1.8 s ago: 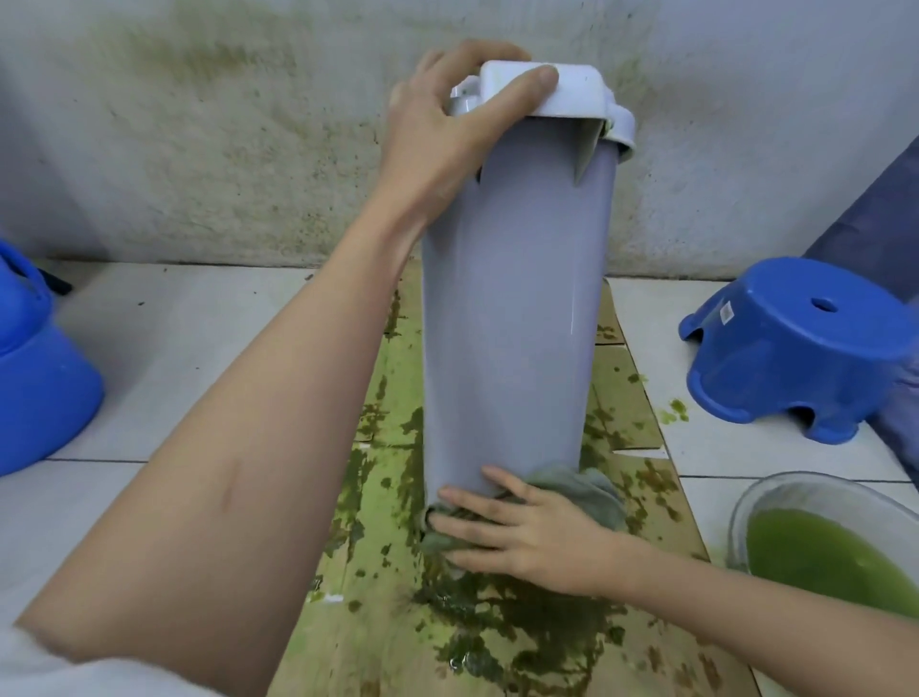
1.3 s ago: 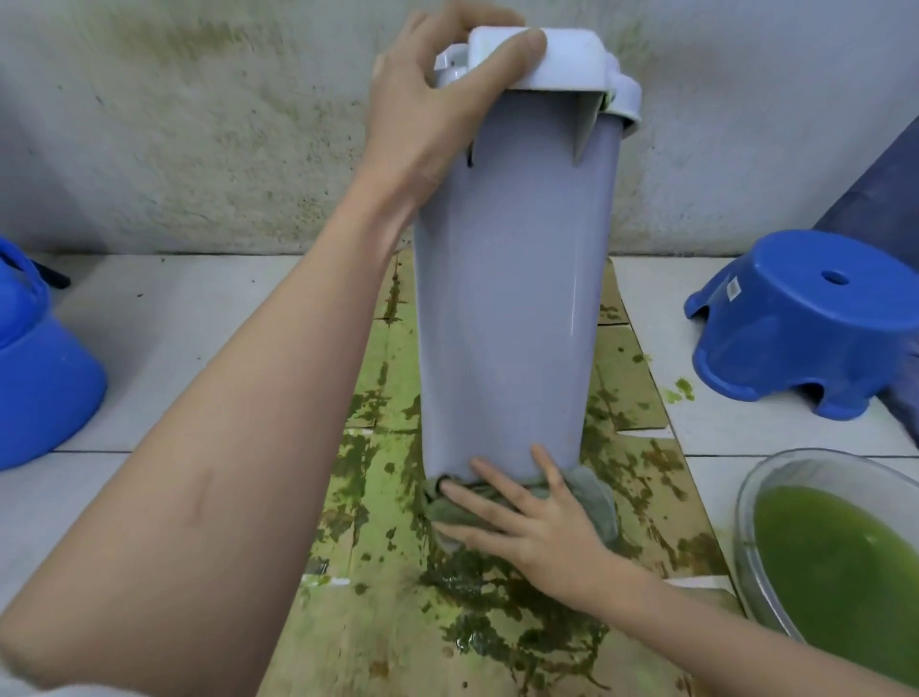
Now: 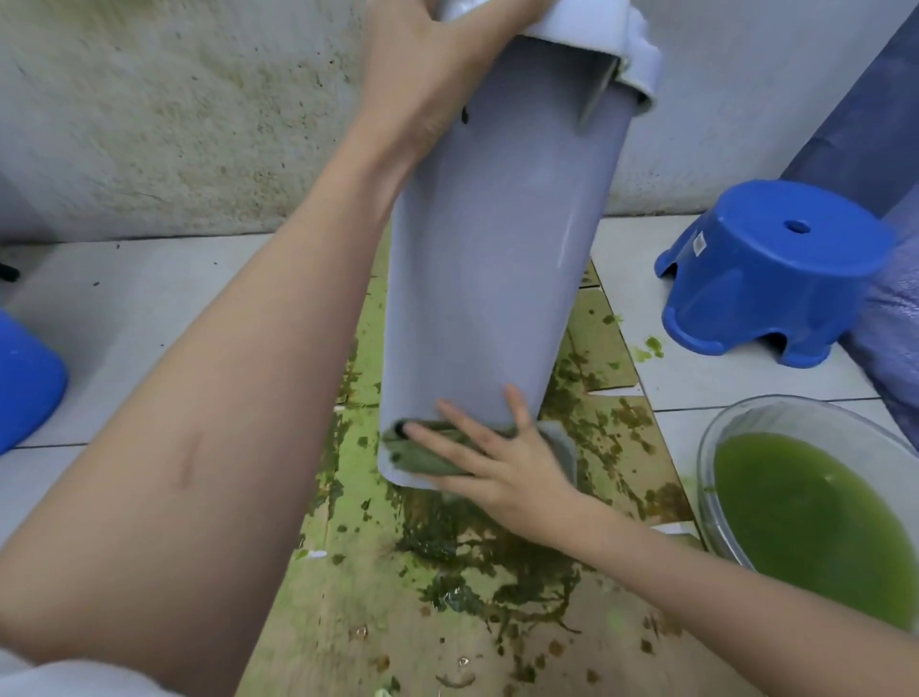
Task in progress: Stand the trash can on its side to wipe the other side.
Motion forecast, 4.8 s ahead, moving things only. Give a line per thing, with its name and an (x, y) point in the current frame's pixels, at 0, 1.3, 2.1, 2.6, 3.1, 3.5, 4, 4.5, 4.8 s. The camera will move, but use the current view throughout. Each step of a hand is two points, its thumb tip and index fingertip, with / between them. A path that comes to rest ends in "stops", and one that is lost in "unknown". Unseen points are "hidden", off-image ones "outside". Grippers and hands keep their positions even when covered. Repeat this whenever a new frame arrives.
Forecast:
gray trash can with white lid: (495, 237) (461, 252) (487, 260) (481, 275) (475, 277) (464, 297) (458, 306) (451, 302) (448, 295)
green cleaning cloth: (477, 453) (519, 386) (491, 392) (525, 514) (495, 416) (478, 417) (512, 427) (499, 297) (493, 334)
left hand: outside outside (607, 33)/outside (605, 49)/(499, 2) (568, 63)/(464, 10) (539, 91)/(439, 37) (528, 106)/(427, 43) (530, 94)/(434, 39) (512, 83)/(428, 38)
right hand: (460, 457)/(418, 448) (530, 321)/(560, 282) (416, 408)/(404, 389) (461, 554)/(461, 556) (440, 450)/(405, 421) (484, 432)/(453, 415) (568, 322)/(575, 330) (473, 313)/(491, 234) (394, 318)/(366, 246)

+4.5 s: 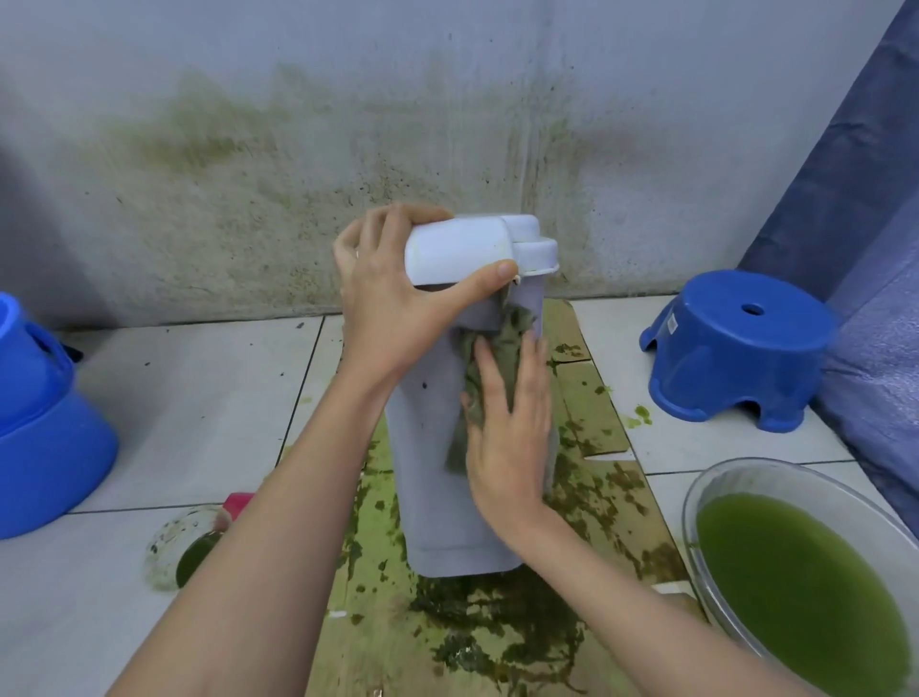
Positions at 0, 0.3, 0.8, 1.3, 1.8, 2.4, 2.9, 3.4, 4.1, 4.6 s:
gray trash can with white lid: (459, 388) (457, 383) (458, 390) (455, 393) (463, 405) (467, 452) (473, 487) (473, 496) (481, 528) (470, 552)
green cleaning cloth: (495, 381) (491, 409) (495, 556) (529, 363) (531, 398) (612, 490) (644, 485) (580, 526) outside outside
left hand: (507, 262)/(447, 223) (496, 255)/(443, 221) (507, 257)/(451, 224) (504, 297)/(444, 245) (512, 342)/(446, 271) (520, 463)/(444, 368) (529, 560)/(444, 446) (533, 579)/(442, 456) (537, 583)/(461, 488) (604, 693)/outside
right hand: (476, 392)/(488, 336) (415, 397)/(397, 345) (510, 524)/(472, 501) (568, 275)/(555, 263) (549, 356)/(535, 327) (591, 433)/(584, 398) (583, 478)/(581, 433) (560, 540)/(538, 485) (596, 568)/(572, 537) (664, 616)/(636, 548)

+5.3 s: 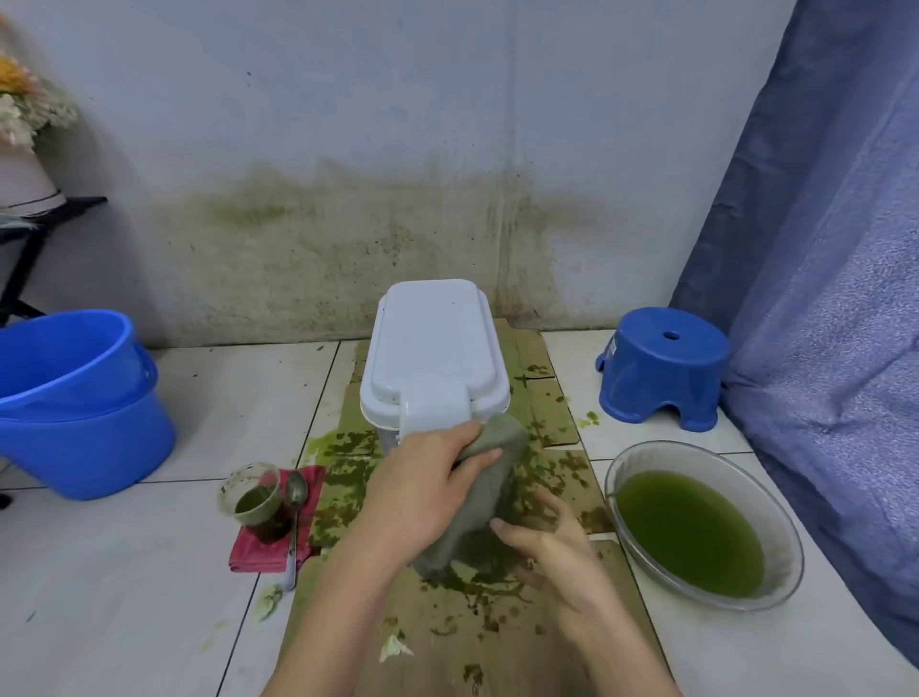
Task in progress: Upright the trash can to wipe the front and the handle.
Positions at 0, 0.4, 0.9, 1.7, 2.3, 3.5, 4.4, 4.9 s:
green cleaning cloth: (474, 500) (489, 526) (520, 507) (506, 491) (399, 405) (431, 367) (404, 389) (334, 442)
left hand: (502, 444)/(480, 473) (505, 469)/(485, 438) (478, 469)/(430, 389) (474, 490)/(467, 477) (451, 398)/(392, 367) (480, 342)/(489, 320) (389, 351)/(382, 342) (312, 414)/(315, 397)
right hand: (482, 527)/(526, 486) (511, 484)/(495, 471) (548, 457)/(563, 390) (539, 466)/(528, 448) (496, 358)/(500, 338) (484, 353)/(491, 331) stops

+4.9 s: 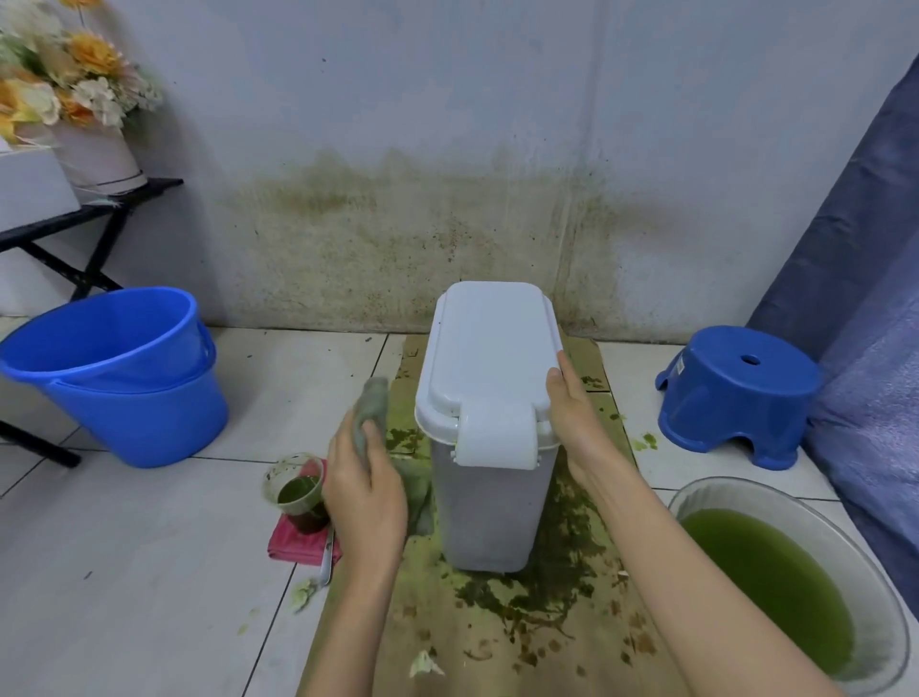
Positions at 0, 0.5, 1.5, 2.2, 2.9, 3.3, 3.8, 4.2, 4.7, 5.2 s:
green cleaning cloth: (388, 453) (429, 465) (441, 429) (425, 465) (439, 469) (435, 418) (441, 420) (423, 434) (420, 431) (437, 422)
left hand: (368, 421)/(371, 402) (413, 457)/(418, 452) (409, 423)/(434, 397) (398, 430)/(422, 416) (438, 478)/(450, 438) (426, 427)/(433, 389) (439, 439)/(450, 397) (422, 448)/(445, 411) (414, 448)/(432, 410) (427, 446)/(448, 406)

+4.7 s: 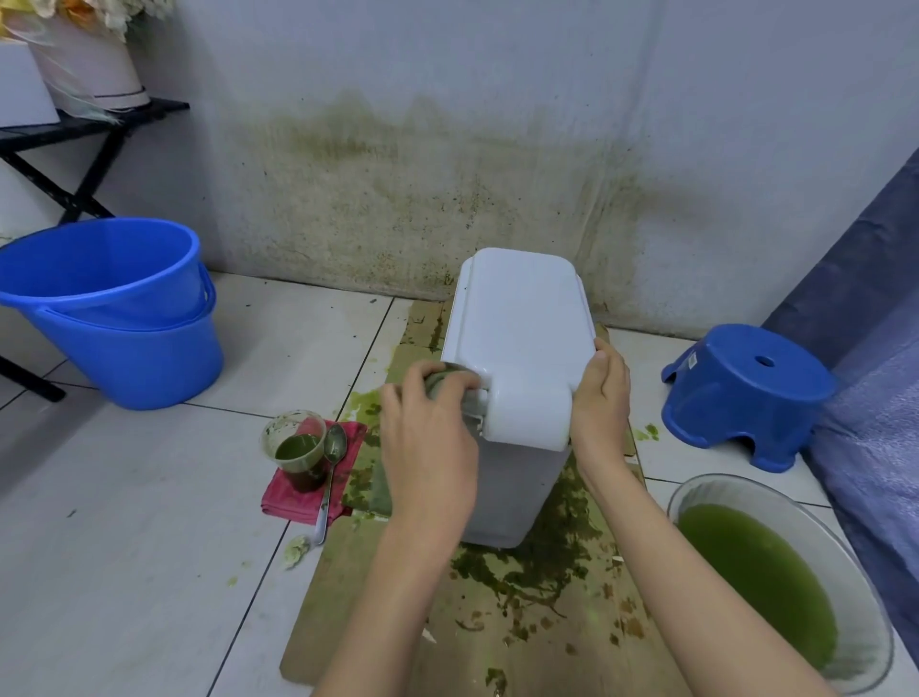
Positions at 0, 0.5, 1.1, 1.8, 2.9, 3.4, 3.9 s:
gray trash can with white lid: (514, 395) (515, 395) (516, 396) (520, 385) (516, 379) (516, 377) hidden
green cleaning cloth: (448, 400) (467, 392) (456, 393) (481, 329) (463, 440) (444, 432) hidden
left hand: (440, 417)/(462, 378) (453, 416)/(480, 376) (441, 377)/(465, 344) (474, 326)/(492, 307) (440, 388)/(437, 366) (487, 434)/(447, 405) unknown

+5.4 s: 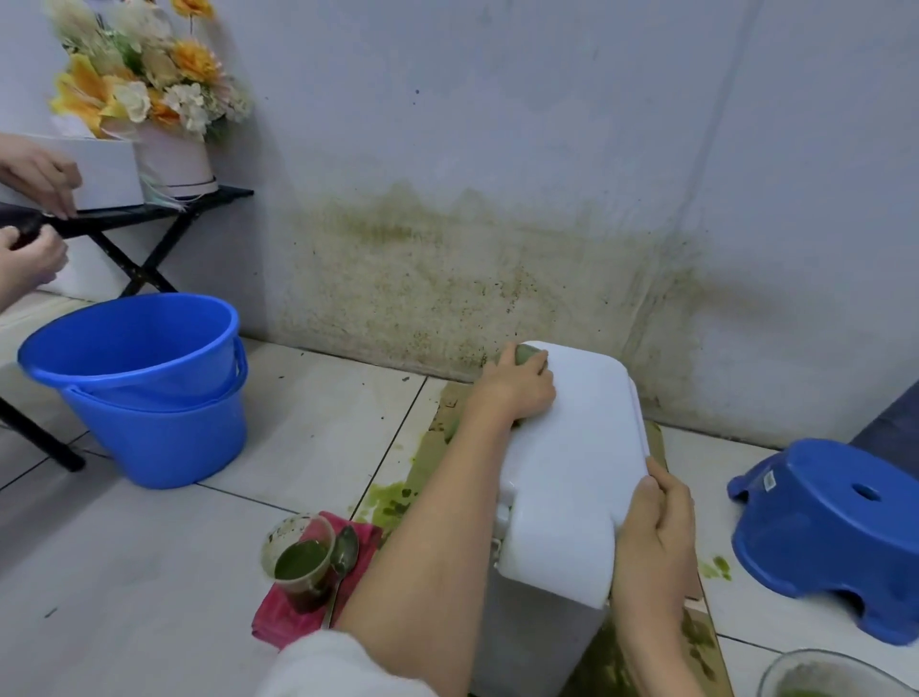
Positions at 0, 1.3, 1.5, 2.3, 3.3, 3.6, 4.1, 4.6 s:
gray trash can with white lid: (563, 517) (579, 551) (584, 554) (592, 548) (598, 527) (597, 536) (590, 533) (597, 563)
green cleaning cloth: (523, 356) (654, 561) outside (670, 647) (568, 667) outside (567, 684) (711, 673)
left hand: (545, 373)/(545, 352) (543, 460)/(549, 429) (548, 458)/(549, 428) (620, 500)/(608, 466) (625, 463)/(618, 436) (626, 497)/(615, 466) (623, 502)/(619, 472) (520, 459)/(530, 427)
right hand: (651, 476)/(647, 453) (671, 519)/(679, 470) (663, 694)/(668, 639) (664, 645)/(675, 576) (617, 629)/(629, 602) outside/(594, 681) (620, 645)/(615, 623) (771, 617)/(726, 595)

